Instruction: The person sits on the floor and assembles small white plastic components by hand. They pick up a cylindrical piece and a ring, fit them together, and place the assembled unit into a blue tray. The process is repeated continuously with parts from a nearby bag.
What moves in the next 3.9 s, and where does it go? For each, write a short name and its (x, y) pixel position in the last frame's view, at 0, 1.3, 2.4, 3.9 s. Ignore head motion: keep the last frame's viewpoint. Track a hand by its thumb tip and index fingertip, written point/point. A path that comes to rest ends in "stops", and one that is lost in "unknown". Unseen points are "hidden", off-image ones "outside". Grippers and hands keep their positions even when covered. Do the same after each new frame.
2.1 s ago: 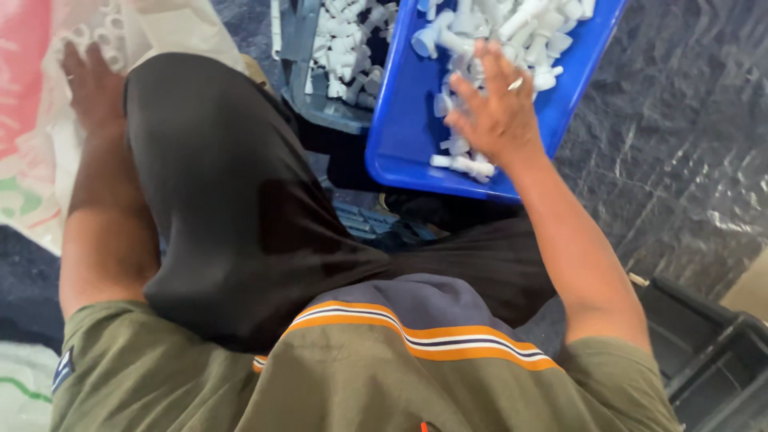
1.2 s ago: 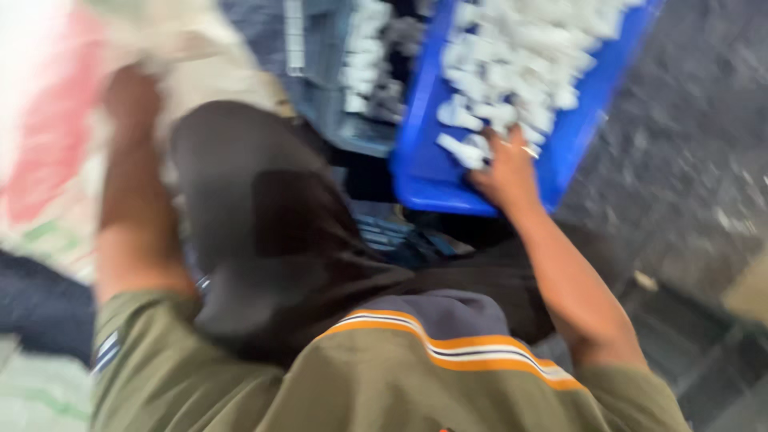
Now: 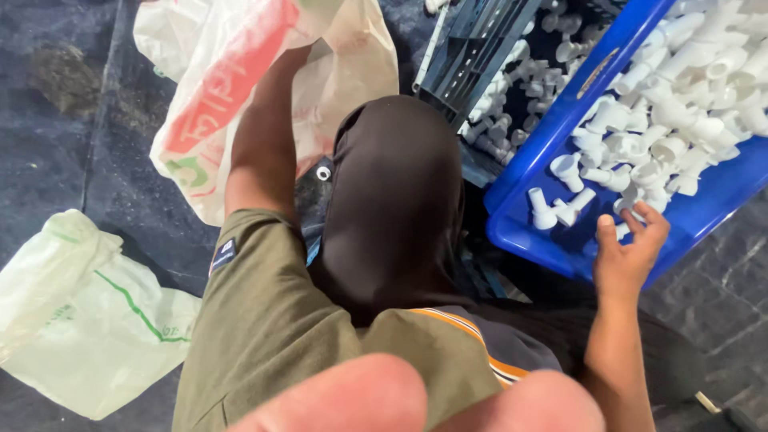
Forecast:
handful of white plastic rings: hidden (616, 223) (548, 166) (548, 166)
left hand: outside (616, 253)/(649, 226) (617, 181)/(627, 169) (284, 70)/(267, 37)
right hand: (601, 219)/(639, 211) (567, 216)/(596, 171) (610, 201)/(639, 164) (635, 204)/(655, 176)

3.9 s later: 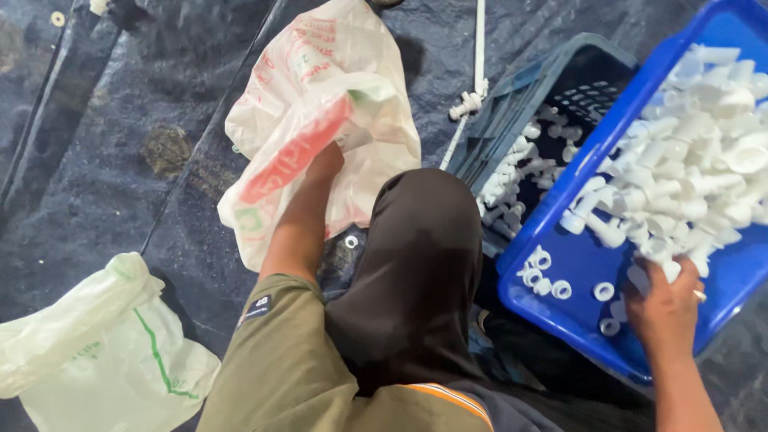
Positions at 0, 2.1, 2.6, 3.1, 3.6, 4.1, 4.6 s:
handful of white plastic rings: hidden hidden hidden hidden (609, 249) (558, 250) (553, 260)
left hand: (335, 147)/(328, 124) (317, 54)/(313, 47) (290, 64)/(287, 56) (298, 206)/(298, 198) (601, 277)/(607, 239) (554, 261)/(563, 240) (587, 262)/(587, 240)

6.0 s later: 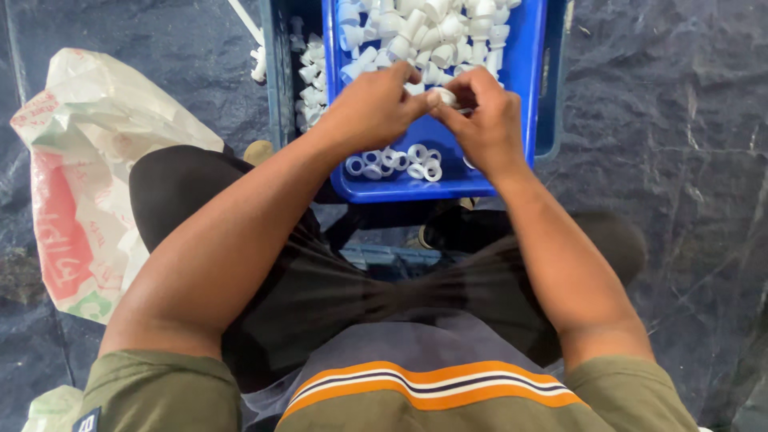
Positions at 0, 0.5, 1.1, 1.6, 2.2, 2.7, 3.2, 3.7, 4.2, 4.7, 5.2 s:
white plastic tap body: hidden hidden (448, 107) (439, 99) (427, 104) (428, 109) (448, 109) (463, 94) (456, 120) (466, 119) (454, 130)
white plastic ring: (443, 97) (382, 55) (399, 75) (400, 90) (423, 81) (405, 98) (425, 97) (435, 88) (434, 111) (449, 107) (429, 123)
left hand: (432, 100)/(410, 80) (406, 71)/(368, 32) (406, 89)/(412, 66) (403, 91)/(406, 85) (412, 129)/(419, 105) (394, 116)/(403, 109) (428, 114)/(433, 85) (447, 102)/(448, 68) (444, 126)/(438, 102) (439, 131)/(446, 114) (452, 161)/(453, 116)
right hand: (435, 108)/(452, 94) (428, 118)/(421, 88) (456, 123)/(464, 97) (450, 120)/(456, 100) (452, 93)/(430, 95) (448, 103)/(436, 99) (471, 105)/(462, 95) (483, 93)/(479, 81) (483, 116)/(470, 111) (488, 109)/(471, 110) (480, 115)/(460, 123)

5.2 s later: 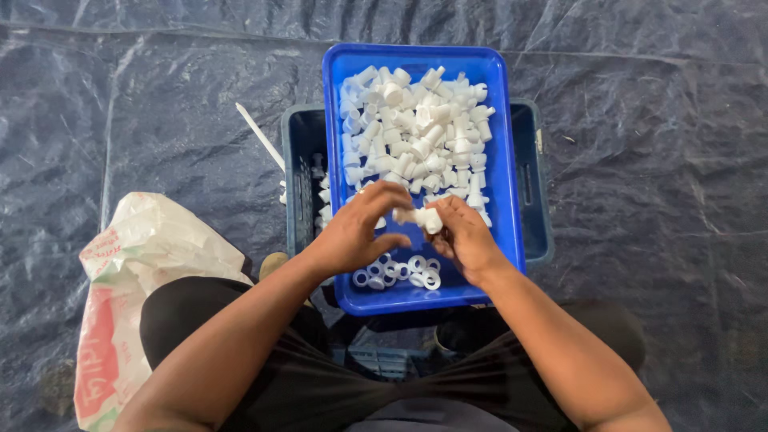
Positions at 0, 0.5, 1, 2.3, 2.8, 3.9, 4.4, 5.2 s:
white plastic tap body: (422, 218) (417, 212) (416, 211) (419, 234) (302, 172) hidden hidden hidden
white plastic tap body: hidden hidden hidden hidden (443, 188) (412, 188) (412, 197) (414, 194)
left hand: (408, 244)/(403, 209) (408, 230)/(398, 188) (401, 209)/(395, 207) (401, 253)/(415, 223) (315, 180)/(297, 166) (387, 230)/(387, 228) (393, 191)/(398, 176) (391, 182)/(396, 185)
right hand: (441, 204)/(428, 212) (437, 207)/(431, 204) (428, 214)/(429, 205) (420, 211)/(404, 236) (432, 219)/(440, 204) (415, 209)/(420, 201) (425, 219)/(418, 193) (424, 213)/(416, 196)

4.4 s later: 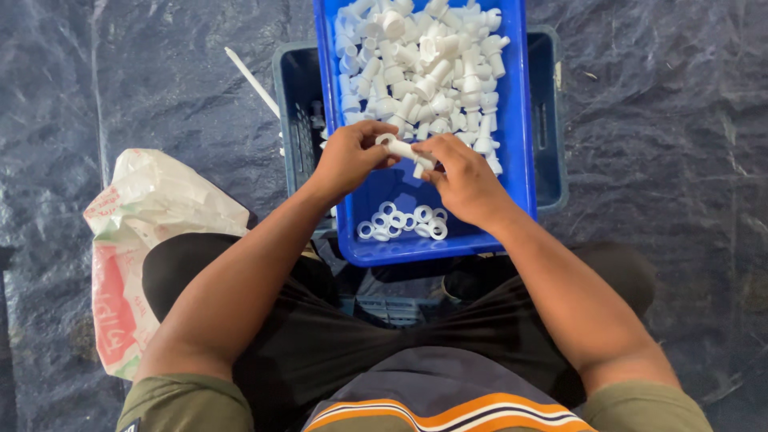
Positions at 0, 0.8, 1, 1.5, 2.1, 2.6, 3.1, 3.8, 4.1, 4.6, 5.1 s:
white plastic tap body: (410, 154) (413, 150) (419, 154) (421, 158) (420, 157) (420, 162) (417, 166) (418, 165) stops
white plastic ring: (384, 142) (387, 147) (393, 146) (397, 147) (400, 148) (401, 153) (394, 161) (397, 162) (397, 156) (399, 162) (395, 156)
left hand: (390, 148)/(396, 131) (388, 137)/(393, 141) (390, 149)/(394, 139) (394, 165)/(399, 147) (384, 152)/(398, 147) (402, 180)/(404, 142) (406, 187)/(397, 136) (408, 171)/(407, 149) (404, 153)/(402, 147) (406, 156)/(408, 149) (403, 158)/(408, 143)
right hand: (424, 177)/(416, 149) (423, 171)/(414, 152) (426, 164)/(424, 145) (441, 144)/(427, 153) (440, 149)/(429, 152) (442, 150)/(428, 156) (437, 151)/(429, 156) (440, 158)/(431, 157) (428, 170)/(428, 154) (424, 180)/(428, 161) (429, 178)/(433, 152)

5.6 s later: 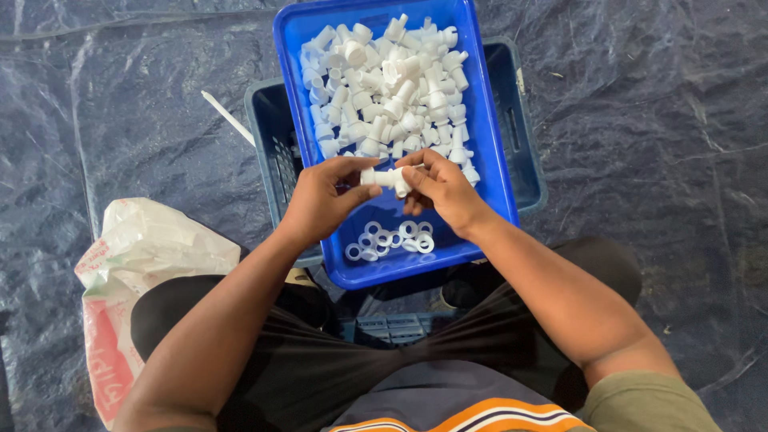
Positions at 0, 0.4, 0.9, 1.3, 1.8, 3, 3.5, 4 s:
white plastic tap body: (390, 179) (391, 179) (390, 181) (391, 174) (283, 160) hidden hidden hidden
white plastic tap body: hidden hidden hidden hidden hidden (454, 156) (406, 181) (392, 184)
left hand: (375, 192)/(374, 164) (375, 193)/(376, 165) (375, 191)/(380, 159) (384, 186)/(373, 161) (295, 166)/(267, 154) (372, 188)/(378, 172) stops
right hand: (402, 175)/(394, 169) (404, 176)/(398, 170) (405, 176)/(395, 178) (403, 183)/(403, 164) (412, 197)/(409, 173) (444, 183)/(453, 164) (401, 194)/(395, 160) (397, 198)/(390, 175)

